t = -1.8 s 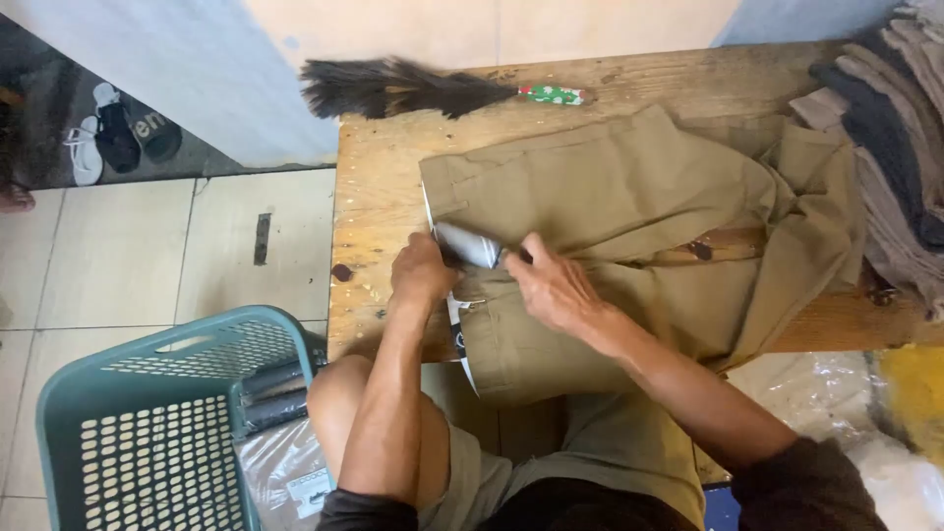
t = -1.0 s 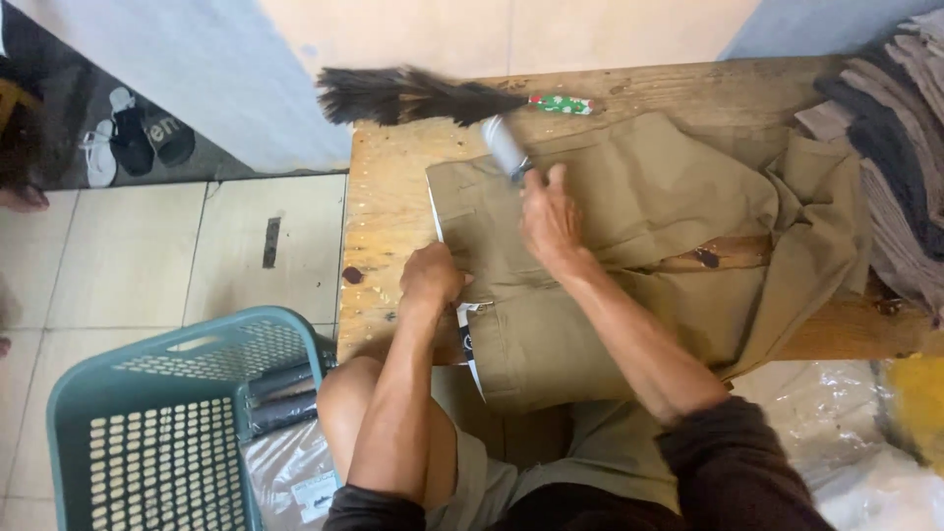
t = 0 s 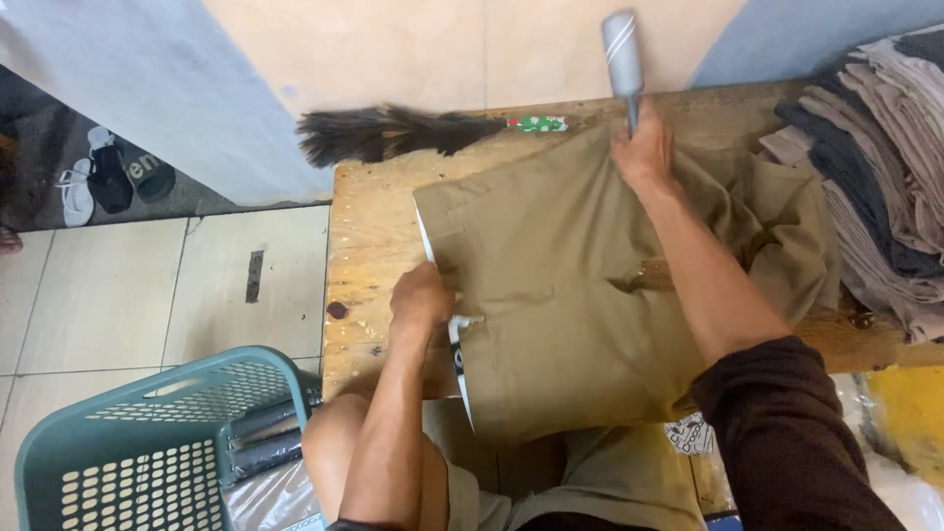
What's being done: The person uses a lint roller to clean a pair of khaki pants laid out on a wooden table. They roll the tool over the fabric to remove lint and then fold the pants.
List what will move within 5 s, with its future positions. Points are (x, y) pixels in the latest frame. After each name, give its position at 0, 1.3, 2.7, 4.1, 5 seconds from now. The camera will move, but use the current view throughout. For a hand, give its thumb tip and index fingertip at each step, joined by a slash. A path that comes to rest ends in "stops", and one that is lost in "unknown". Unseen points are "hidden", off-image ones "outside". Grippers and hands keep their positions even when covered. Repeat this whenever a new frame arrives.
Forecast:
lint roller: (624, 63) (548, 282) (650, 161) (549, 248) (499, 308)
left hand: (453, 297)/(435, 291) (458, 296)/(440, 283) (444, 252)/(450, 247) (439, 259)/(436, 245) (436, 257)/(437, 245)
right hand: (623, 131)/(630, 117) (666, 239)/(671, 241) (672, 200)/(681, 207) (575, 285)/(585, 291) (540, 368)/(532, 354)

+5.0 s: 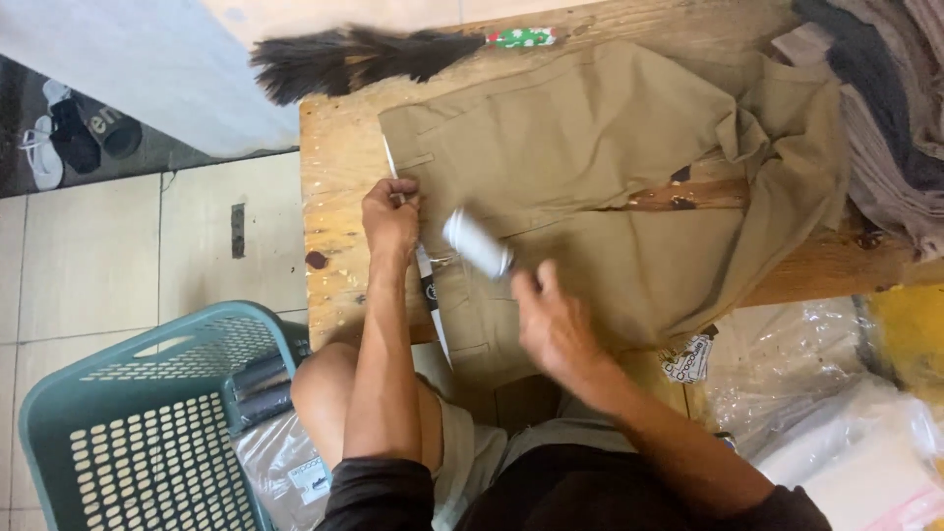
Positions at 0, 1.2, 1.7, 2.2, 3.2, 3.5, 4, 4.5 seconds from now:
lint roller: (482, 248) (416, 113) (558, 111) (639, 131) (635, 162) (630, 178) (596, 228) (671, 141)
khaki pants: (605, 207) (604, 198) (607, 204) (602, 209) (605, 200) (606, 202) (597, 195) (594, 187)
left hand: (416, 197)/(415, 185) (533, 296)/(475, 244) (532, 291)/(479, 239) (518, 227)/(483, 208) (579, 149)/(566, 121) (565, 143)/(566, 121) (558, 114)/(559, 110) (509, 203)/(492, 172)
right hand: (527, 307)/(519, 293) (456, 123)/(460, 123) (580, 159)/(591, 151) (667, 175)/(679, 171) (668, 194)/(674, 198) (678, 196)/(693, 205) (633, 264)/(637, 265) (689, 179)/(700, 189)

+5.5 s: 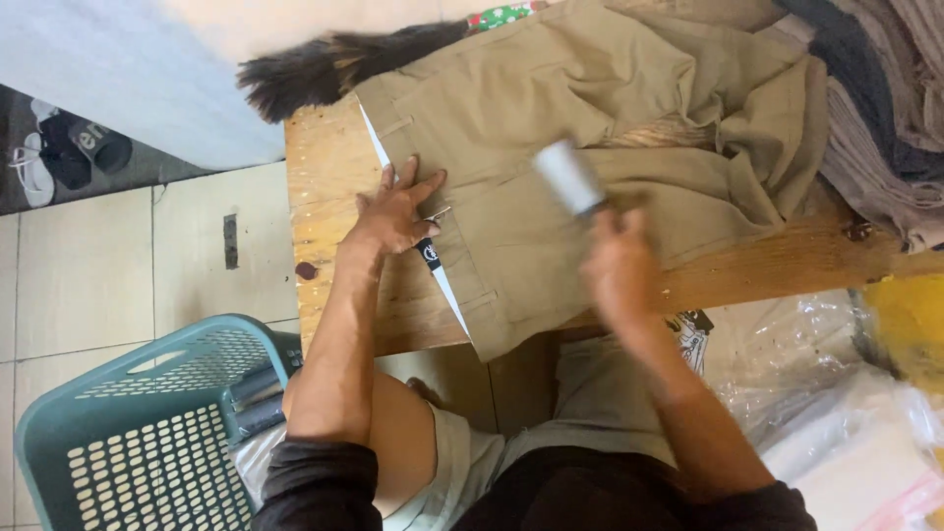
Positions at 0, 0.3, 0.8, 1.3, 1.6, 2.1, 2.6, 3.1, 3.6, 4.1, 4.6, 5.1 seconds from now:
lint roller: (572, 181) (511, 222) (526, 238) (538, 267) (526, 232) (468, 253) (481, 310) (502, 322) (644, 263) (630, 264) (515, 323) (839, 211)
khaki pants: (583, 159) (588, 159) (588, 160) (591, 159) (594, 160) (591, 156) (586, 150) (591, 167) (592, 166) (590, 173) (592, 169) (556, 212)
left hand: (436, 234)/(444, 178) (442, 244)/(447, 176) (441, 250)/(444, 174) (438, 250)/(443, 172) (441, 248)/(446, 176) (409, 217)/(441, 174) (441, 253)/(432, 167) (437, 266)/(435, 168) (437, 259)/(435, 163) (426, 309)/(413, 311) (472, 343)/(457, 347) (407, 383)/(372, 372)
right hand: (597, 250)/(598, 231) (552, 279)/(553, 274) (567, 284)/(574, 289) (580, 305)/(589, 328) (586, 263)/(578, 264) (515, 269)/(517, 267) (523, 355)/(529, 356) (540, 372)/(538, 370) (657, 324)/(659, 327) (642, 319)/(650, 325) (546, 365)/(556, 362) (767, 276)/(792, 274)

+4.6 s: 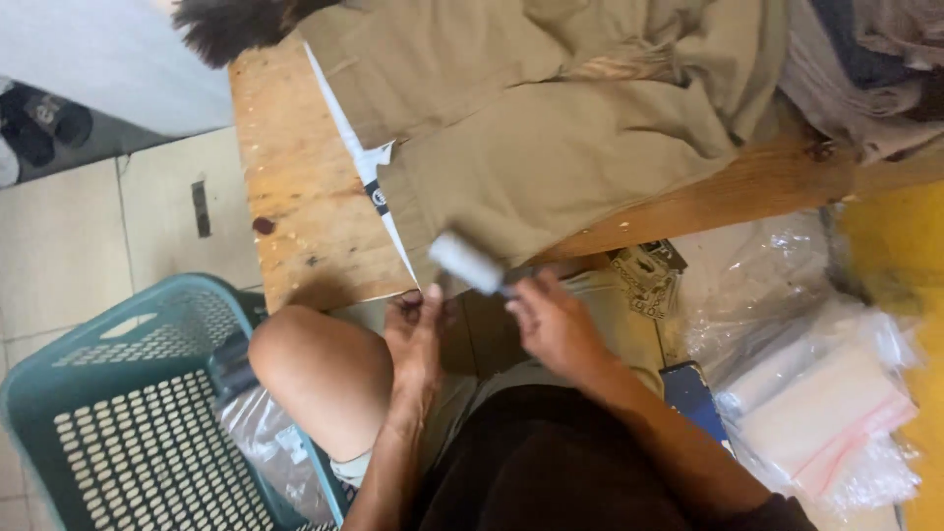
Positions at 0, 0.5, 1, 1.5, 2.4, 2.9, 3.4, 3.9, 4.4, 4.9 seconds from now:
lint roller: (474, 267) (786, 124) (752, 71) (738, 148) (664, 114) (651, 18) (534, 112) (569, 109) (627, 137) (663, 184)
khaki pants: (546, 103) (510, 151) (494, 121) (488, 137) (499, 130) stops
left hand: (432, 289)/(420, 296) (367, 331)/(330, 322) (476, 121)/(463, 99) (611, 100)/(568, 114) (482, 104)/(487, 108) (468, 111)/(454, 101) (471, 188)/(431, 137) (500, 232)/(429, 136) (478, 203)/(430, 134) (474, 198)/(429, 134)
right hand: (506, 306)/(516, 303) (717, 199)/(741, 195) (706, 123)/(735, 108) (725, 188)/(732, 194) (677, 148)/(687, 121) (639, 83)/(665, 78) (561, 199)/(570, 147) (587, 179)/(599, 157) (609, 216)/(618, 200) (673, 250)/(679, 248)

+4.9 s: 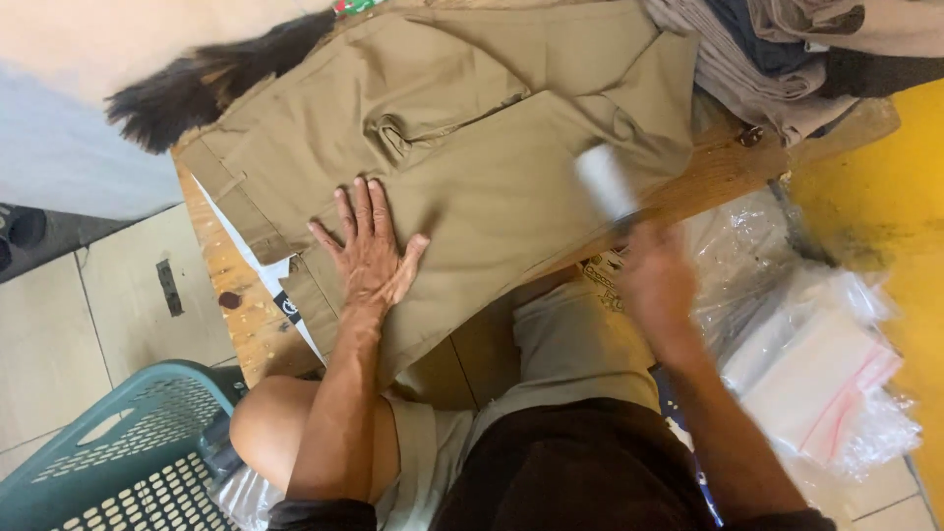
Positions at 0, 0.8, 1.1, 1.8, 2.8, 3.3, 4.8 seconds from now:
lint roller: (609, 189) (462, 251) (499, 133) (513, 114) (429, 189) (482, 226) (484, 270)
left hand: (430, 236)/(375, 182) (426, 238)/(372, 184) (426, 236)/(371, 186) (432, 238)/(369, 190) (438, 238)/(368, 187) (446, 253)/(375, 184) (443, 272)/(385, 177)
right hand: (632, 249)/(637, 246) (504, 290)/(502, 286) (529, 196)/(529, 169) (543, 180)/(543, 153) (470, 236)/(471, 225) (530, 287)/(526, 265) (525, 318)/(520, 313)

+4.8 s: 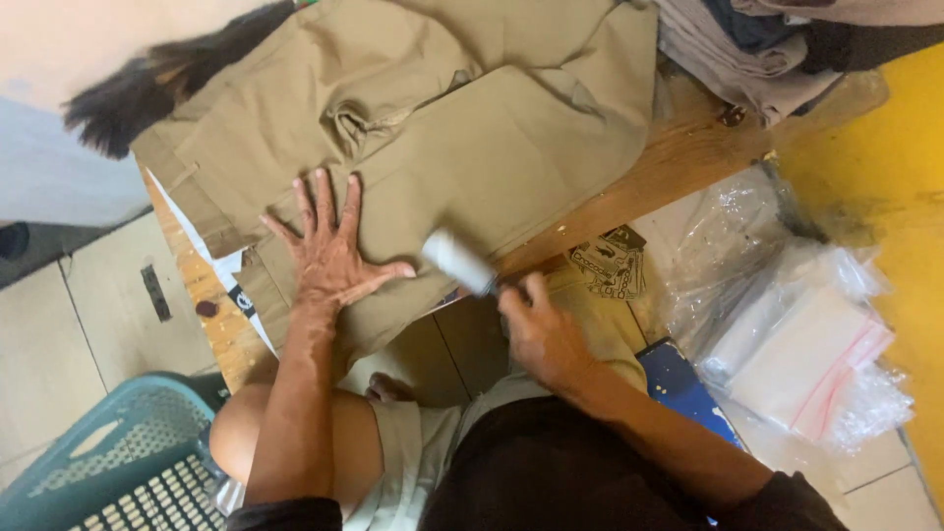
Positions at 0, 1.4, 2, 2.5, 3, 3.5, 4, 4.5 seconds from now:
lint roller: (465, 265) outside (664, 9) (502, 54) (531, 99) (561, 146) (568, 163) (557, 152)
khaki pants: (406, 148) (381, 179) (382, 197) (376, 198) (380, 176) (409, 164) stops
left hand: (421, 270)/(356, 175) (399, 257)/(405, 239) (374, 261)/(369, 213) (378, 269)/(378, 255) (393, 230)/(372, 218) (437, 43)/(401, 48) (539, 77)/(490, 49) (417, 140)/(410, 118)
right hand: (508, 313)/(503, 308) (577, 32)/(571, 17) (672, 105)/(687, 108) (557, 119)/(568, 95) unknown

